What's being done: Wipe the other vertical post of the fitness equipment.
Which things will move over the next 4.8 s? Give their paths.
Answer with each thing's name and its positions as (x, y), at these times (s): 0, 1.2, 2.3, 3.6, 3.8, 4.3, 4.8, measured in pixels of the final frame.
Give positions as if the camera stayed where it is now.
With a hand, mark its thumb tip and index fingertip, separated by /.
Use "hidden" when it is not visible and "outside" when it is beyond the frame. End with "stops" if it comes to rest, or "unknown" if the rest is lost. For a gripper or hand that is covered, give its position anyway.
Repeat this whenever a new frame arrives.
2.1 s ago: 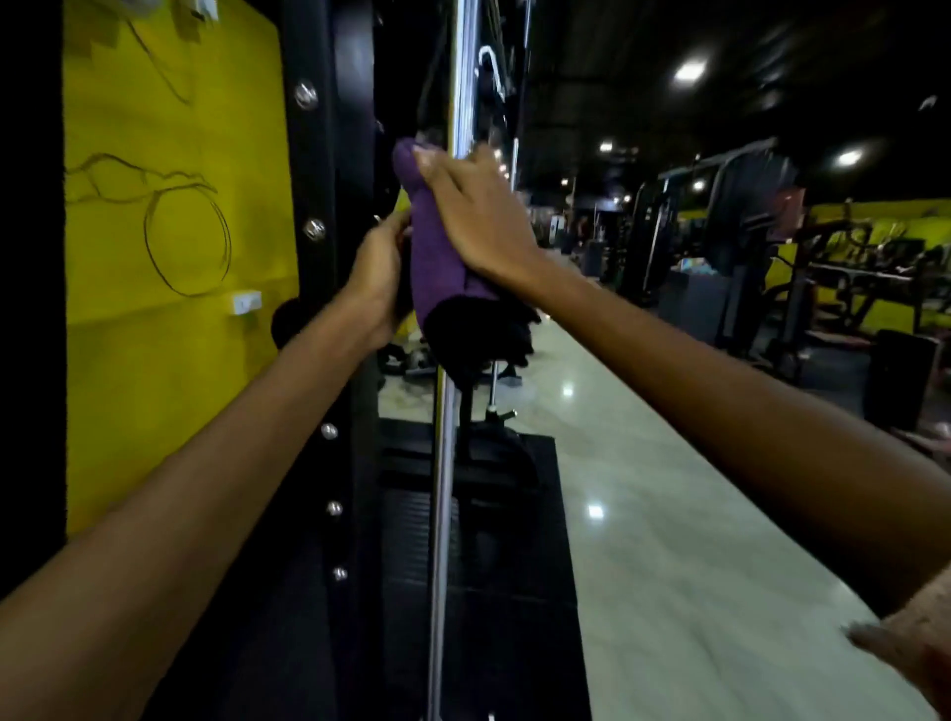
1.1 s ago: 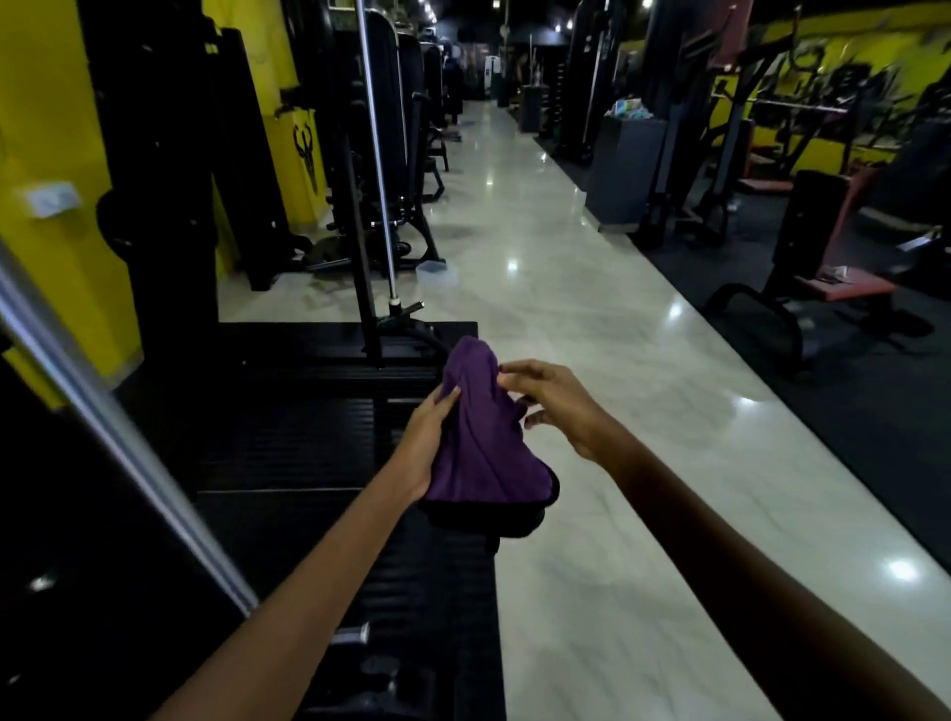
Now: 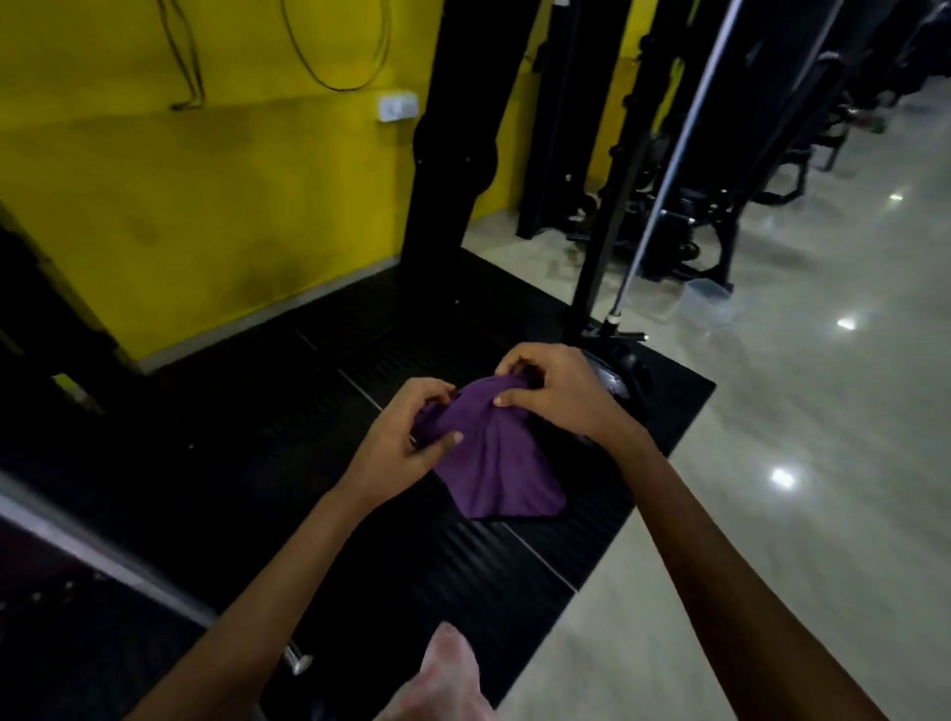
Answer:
purple and black cleaning cloth: (493, 449) (310, 244) (42, 256) outside hidden hidden hidden
left hand: (463, 435)/(455, 399) (288, 239)/(272, 226) outside outside outside unknown
right hand: (494, 403)/(496, 382) (326, 227)/(325, 207) outside unknown

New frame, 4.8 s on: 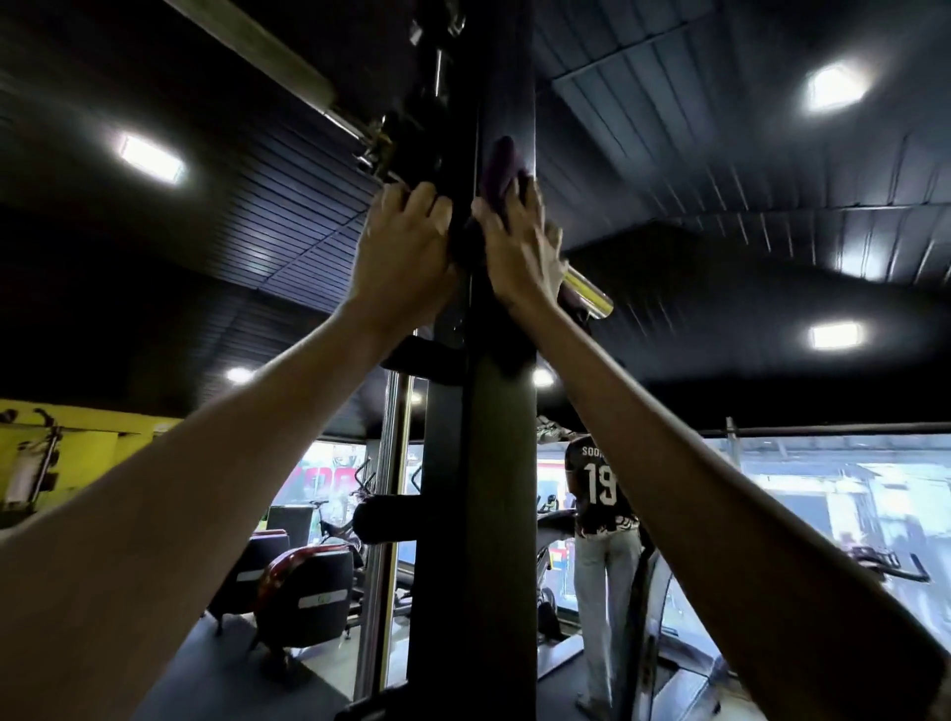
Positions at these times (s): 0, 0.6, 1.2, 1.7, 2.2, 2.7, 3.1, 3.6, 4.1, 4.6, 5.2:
purple and black cleaning cloth: (508, 208) (517, 144) (494, 89) (507, 46) (504, 144) (522, 232) (523, 282) (523, 285) (507, 347) (513, 408) (516, 526)
left hand: (462, 237)/(436, 228) (454, 205)/(436, 202) (459, 211)/(436, 200) (457, 219)/(433, 200) (445, 218)/(431, 196) (443, 233)/(432, 198) (452, 239)/(435, 197) (458, 258)/(446, 197) (431, 380)/(421, 347) (445, 473)/(424, 424) (426, 558)/(421, 486)
right hand: (480, 199)/(506, 175) (493, 135)/(511, 122) (471, 82)/(491, 65) (497, 37)/(517, 35) (489, 139)/(516, 118) (512, 212)/(533, 193) (510, 266)/(529, 234) (507, 278)/(532, 243) (496, 345)/(519, 301) (496, 420)/(517, 367) (486, 506)/(515, 454)

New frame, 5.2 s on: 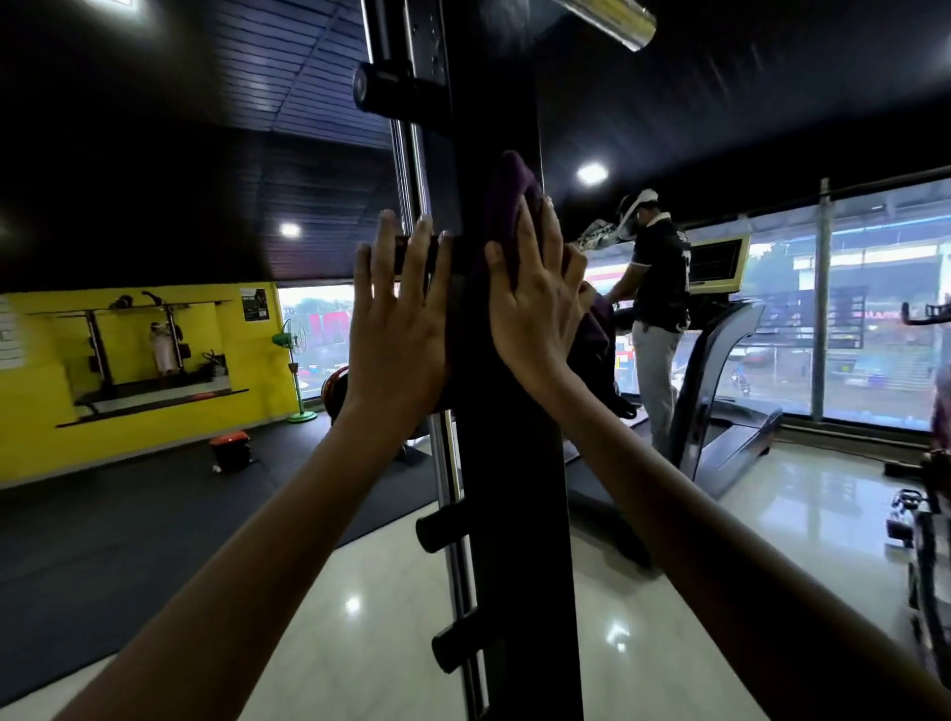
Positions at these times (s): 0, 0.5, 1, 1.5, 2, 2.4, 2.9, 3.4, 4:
purple and black cleaning cloth: (523, 260) (514, 364) (526, 425) (558, 467) (551, 532) (555, 581) (552, 646) (545, 688) outside
left hand: (446, 293)/(429, 234) (446, 375)/(429, 366) (472, 443)/(442, 382) (467, 499)/(458, 492) (467, 545)/(451, 494) (481, 621)/(471, 603) (479, 622)/(479, 612) (495, 663)/(478, 640) (531, 715)/outside
right hand: (490, 241)/(519, 196) (480, 372)/(497, 317) (505, 427)/(523, 377) (536, 464)/(563, 427) (529, 532)/(558, 495) (538, 573)/(571, 545) (531, 648)/(571, 611) (517, 693)/(559, 649) outside/(586, 713)

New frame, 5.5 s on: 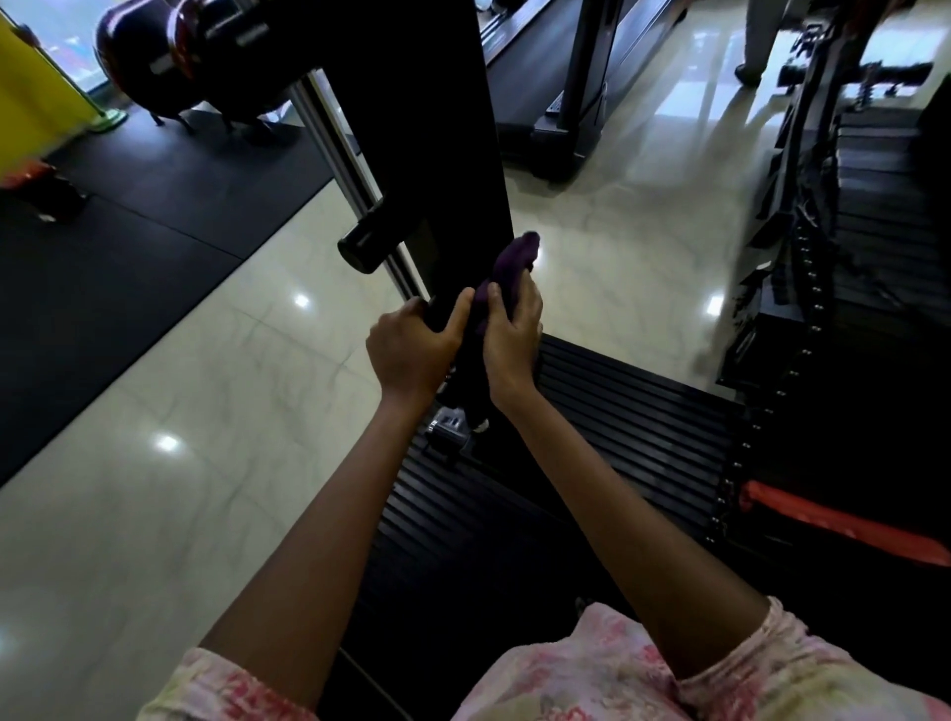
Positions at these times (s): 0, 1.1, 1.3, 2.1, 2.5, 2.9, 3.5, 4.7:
purple and black cleaning cloth: (508, 279) (508, 325) (508, 326) (507, 283) (522, 311) (503, 292) (528, 344) (546, 405)
left hand: (470, 288)/(437, 334) (461, 324)/(424, 289) (464, 338)/(434, 291) (442, 317)/(440, 275) (446, 308)/(440, 280) (448, 332)/(441, 276) (481, 387)/(500, 342) (532, 418)/(552, 371)
right hand: (492, 291)/(516, 268) (469, 335)/(518, 301) (476, 331)/(512, 309) (468, 296)/(517, 286) (498, 316)/(514, 313) (479, 313)/(508, 294) (510, 353)/(528, 346) (537, 402)/(540, 405)

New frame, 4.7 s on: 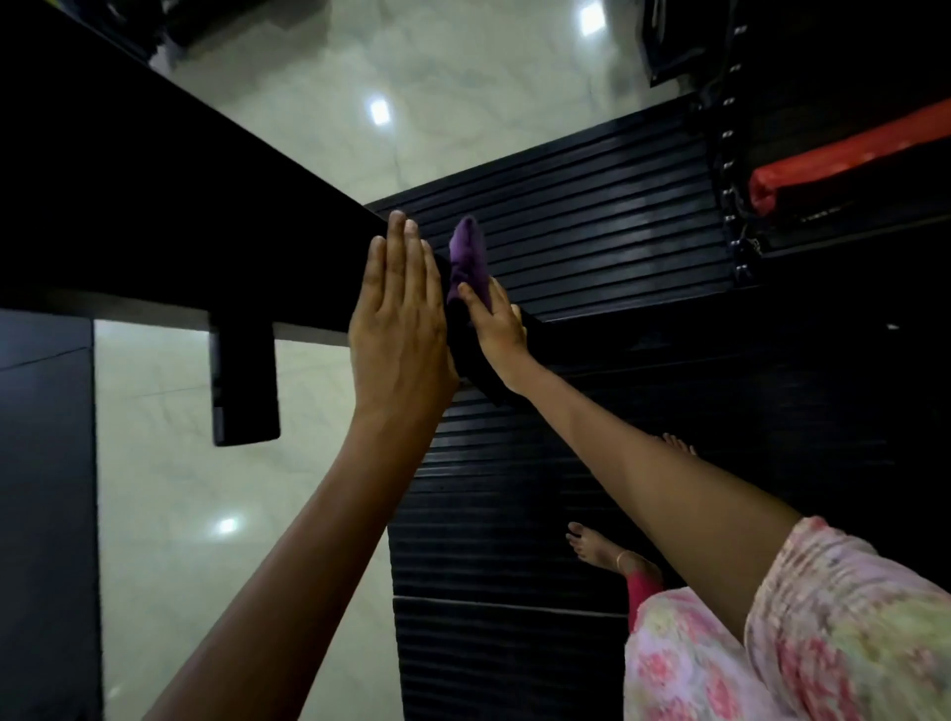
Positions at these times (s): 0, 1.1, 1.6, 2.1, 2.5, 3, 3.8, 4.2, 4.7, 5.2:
purple and black cleaning cloth: (468, 271) (514, 304) (517, 307) (533, 319) (539, 321) (531, 326) (514, 321) (450, 279) (145, 197) hidden
left hand: (452, 313)/(423, 218) (482, 330)/(488, 258) (501, 338)/(509, 272) (509, 345)/(519, 279) (510, 349)/(517, 285) (509, 345)/(513, 282) (510, 322)/(486, 287) (440, 371)/(432, 347) (139, 506)/(113, 430) outside
right hand: (448, 278)/(463, 274) (507, 309)/(516, 296) (511, 320)/(517, 309) (531, 324)/(537, 318) (536, 323)/(537, 324) (523, 333)/(527, 329) (507, 331)/(510, 317) (448, 324)/(451, 297) (152, 294)/(176, 216) unknown

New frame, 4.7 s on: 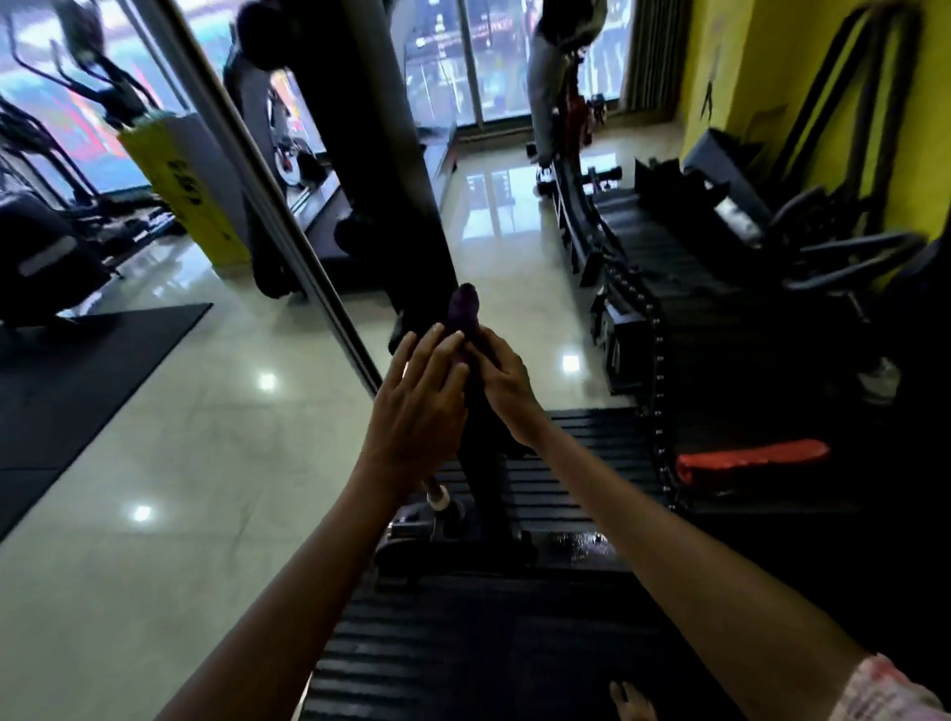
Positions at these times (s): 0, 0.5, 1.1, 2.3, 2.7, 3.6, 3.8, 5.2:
purple and black cleaning cloth: (465, 320) (380, 160) (381, 215) (410, 209) (355, 227) (300, 166) outside (321, 113)
left hand: (450, 387)/(450, 365) (360, 385)/(362, 356) outside/(335, 12) (328, 44)/(327, 42) (300, 60)/(323, 39) (278, 77)/outside (270, 80)/outside outside
right hand: (459, 342)/(456, 330) (382, 196)/(387, 167) (315, 243)/(314, 198) (388, 290)/(349, 228) (322, 213)/(377, 184) (292, 143)/(310, 130) outside (296, 93)/(348, 81)

